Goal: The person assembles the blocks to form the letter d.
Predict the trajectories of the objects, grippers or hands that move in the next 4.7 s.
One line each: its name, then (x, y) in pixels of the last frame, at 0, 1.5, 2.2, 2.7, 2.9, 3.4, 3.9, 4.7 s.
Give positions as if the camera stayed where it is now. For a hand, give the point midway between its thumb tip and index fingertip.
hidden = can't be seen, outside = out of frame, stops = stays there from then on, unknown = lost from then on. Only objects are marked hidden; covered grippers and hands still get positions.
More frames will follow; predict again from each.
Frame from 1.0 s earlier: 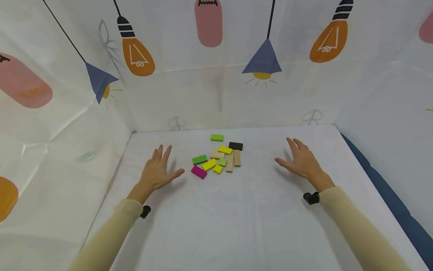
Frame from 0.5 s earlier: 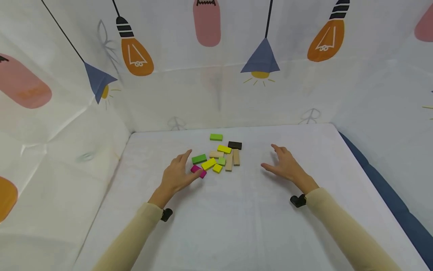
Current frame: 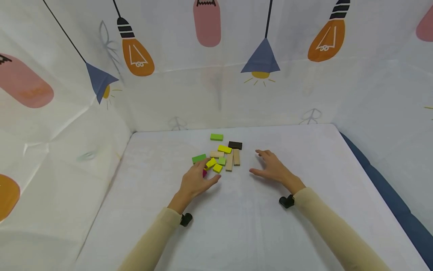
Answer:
long plain wooden block: (237, 157) (237, 157) (235, 157) (237, 159) (238, 160) (243, 162) (247, 168) (251, 183)
left hand: (215, 169) (230, 164) (231, 166) (231, 166) (232, 167) (231, 170) (230, 170) (233, 171)
right hand: (254, 162) (239, 159) (237, 158) (237, 160) (238, 161) (244, 164) (248, 170) (251, 186)

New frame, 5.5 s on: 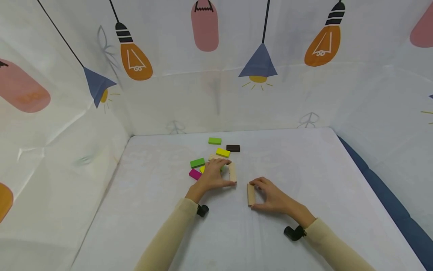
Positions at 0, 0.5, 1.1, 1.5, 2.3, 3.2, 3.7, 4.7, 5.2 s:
long plain wooden block: (233, 172) (235, 172) (237, 173) (238, 173) (247, 173) (248, 175) stops
left hand: (235, 175) (237, 175) (239, 175) (241, 175) (248, 176) stops

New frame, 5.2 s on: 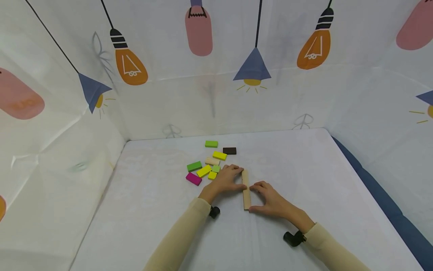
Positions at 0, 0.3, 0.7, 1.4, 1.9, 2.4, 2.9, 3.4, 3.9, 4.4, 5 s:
darker green block: (194, 166) (194, 166) (194, 166) (194, 166) (194, 166) (194, 166) (194, 166) (194, 166) (194, 166) (198, 163) (205, 160)
left hand: (247, 180) (247, 180) (246, 179) (245, 178) (235, 173) (225, 158) (214, 155) (194, 161) (189, 167) (195, 164) (205, 160)
right hand: (250, 201) (250, 193) (247, 189) stops

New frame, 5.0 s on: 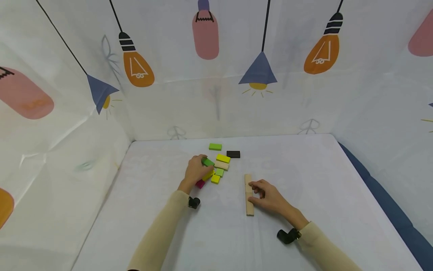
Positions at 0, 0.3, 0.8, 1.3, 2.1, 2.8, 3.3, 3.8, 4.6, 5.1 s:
darker green block: (208, 163) (209, 162) (207, 161) (207, 160) (220, 156) (241, 159) (245, 165) (247, 167) stops
left hand: (209, 163) (211, 162) (207, 161) (207, 161) (221, 157) (243, 161) (247, 167) stops

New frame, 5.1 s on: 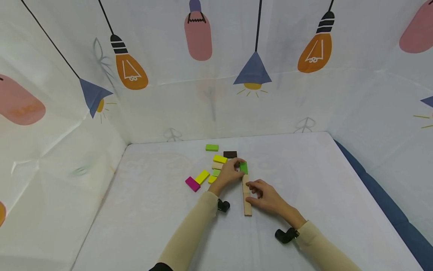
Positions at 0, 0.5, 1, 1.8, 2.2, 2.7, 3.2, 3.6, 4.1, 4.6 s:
left hand: (246, 169) (246, 169) (246, 170) (238, 158) (233, 152) stops

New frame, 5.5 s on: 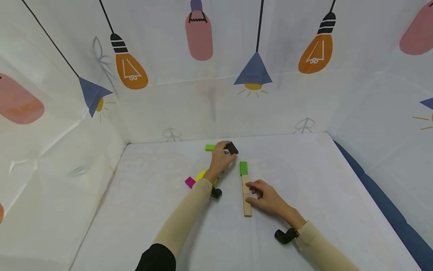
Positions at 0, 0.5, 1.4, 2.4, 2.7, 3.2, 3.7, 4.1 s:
dark brown block: (231, 148) (235, 151) (240, 154) stops
left hand: (234, 149) (237, 152) (242, 155) (244, 156) (244, 157) (244, 157) (244, 158) (245, 160)

